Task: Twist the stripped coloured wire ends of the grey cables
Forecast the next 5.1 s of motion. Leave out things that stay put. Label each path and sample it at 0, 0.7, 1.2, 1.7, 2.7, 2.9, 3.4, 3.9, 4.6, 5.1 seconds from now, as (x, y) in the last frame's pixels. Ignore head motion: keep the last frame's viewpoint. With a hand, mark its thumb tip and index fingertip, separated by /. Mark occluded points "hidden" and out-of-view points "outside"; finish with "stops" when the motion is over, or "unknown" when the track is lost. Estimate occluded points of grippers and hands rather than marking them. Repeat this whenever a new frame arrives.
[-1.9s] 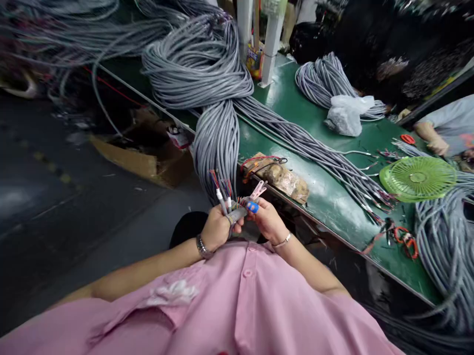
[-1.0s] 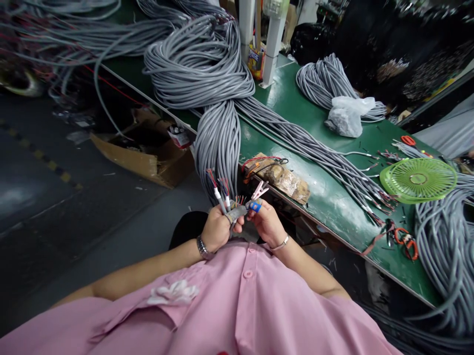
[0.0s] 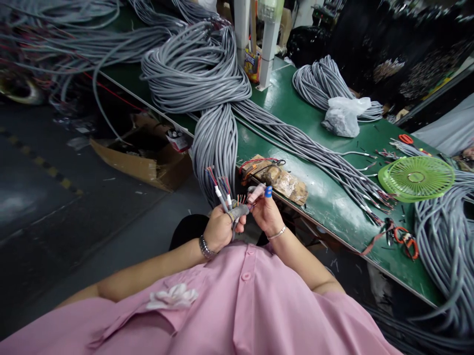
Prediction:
bunch of grey cables with stripped coloured wire ends: (226, 205) (225, 211) (220, 208) (221, 207) (219, 209) (221, 211) (231, 229) (215, 219) (221, 214) (230, 217)
left hand: (246, 210)/(242, 214) (243, 209)/(247, 217) (241, 211)/(245, 216) (240, 210)/(245, 216) (237, 209)/(245, 216) (242, 214)/(245, 219) (247, 244)/(243, 246) (225, 211)/(230, 215) (240, 222)/(237, 224) (249, 227)/(244, 232)

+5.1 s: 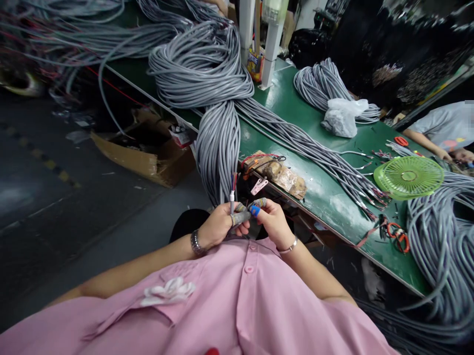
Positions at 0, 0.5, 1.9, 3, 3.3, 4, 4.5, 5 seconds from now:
bunch of grey cables with stripped coloured wire ends: (233, 206) (230, 202) (234, 194) (230, 196) (232, 195) (228, 199) (229, 196) (231, 196)
left hand: (251, 215)/(246, 221) (247, 209)/(242, 213) (251, 204)/(248, 209) (249, 202)/(246, 207) (250, 202)/(247, 206) (246, 203)/(242, 208) (248, 201)/(244, 206) (249, 201)/(246, 206)
right hand: (252, 209)/(252, 209) (251, 205)/(252, 203) (269, 180)/(255, 185) (268, 183)/(261, 189) (268, 177)/(256, 184) stops

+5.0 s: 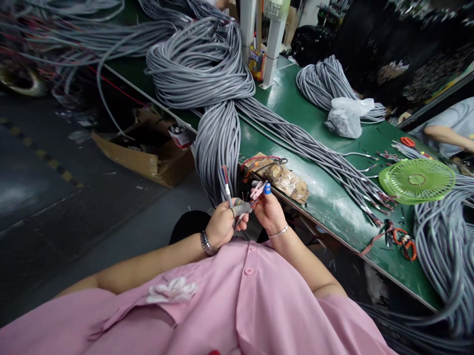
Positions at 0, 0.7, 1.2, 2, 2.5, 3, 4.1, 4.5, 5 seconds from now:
left hand: (248, 207)/(245, 211) (248, 217)/(245, 223) (246, 212)/(242, 220) (252, 208)/(249, 214) (248, 215)/(244, 223) (243, 210)/(240, 215) (243, 206)/(241, 211) (248, 205)/(244, 210) (246, 209)/(243, 213)
right hand: (266, 184)/(257, 186) (250, 212)/(251, 212) (250, 211)/(249, 209) (269, 184)/(254, 188) (251, 210)/(252, 210) (251, 207)/(251, 209) (265, 190)/(254, 195) (270, 184)/(256, 190) (272, 184)/(256, 191)

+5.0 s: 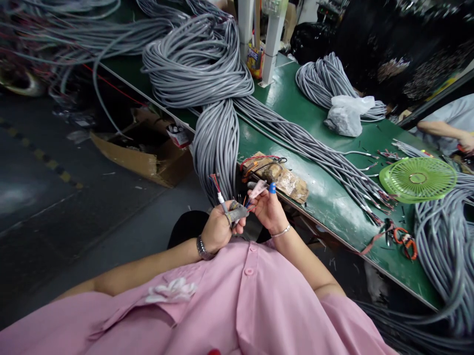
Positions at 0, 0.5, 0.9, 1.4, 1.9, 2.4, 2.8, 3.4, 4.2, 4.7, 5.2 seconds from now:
right hand: (272, 183)/(255, 191) (264, 185)/(257, 189) (264, 186)/(257, 186) (252, 206)/(249, 208) (246, 211)/(247, 211) (247, 209)/(248, 209) (268, 185)/(255, 194) (269, 183)/(257, 188) stops

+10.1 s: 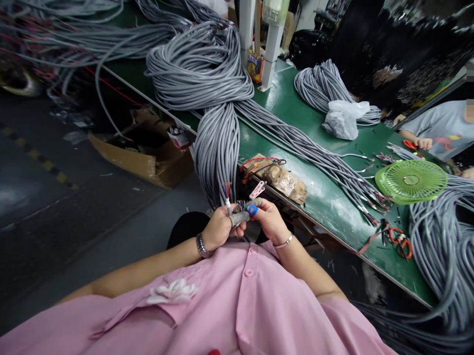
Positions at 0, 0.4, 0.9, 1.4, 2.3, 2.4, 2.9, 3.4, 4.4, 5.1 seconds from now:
bunch of grey cables with stripped coloured wire ends: (229, 209) (224, 203) (228, 200) (227, 203) (230, 203) (229, 203) (231, 210) (240, 221) (236, 214) (238, 214)
left hand: (248, 215)/(245, 220) (246, 207)/(243, 210) (250, 205)/(248, 210) (247, 208)/(245, 213) (250, 207)/(247, 211) (250, 208)/(246, 211) (251, 213)/(252, 215) (251, 224)/(249, 229) (245, 214)/(244, 219) (245, 212)/(245, 223)
right hand: (249, 209)/(250, 208) (267, 193)/(258, 198) (268, 186)/(254, 191) (271, 185)/(256, 191) (266, 186)/(257, 189) (267, 185)/(256, 189) (272, 192)/(265, 196) (257, 221)/(255, 213) (251, 210)/(253, 212) (251, 209)/(251, 210)

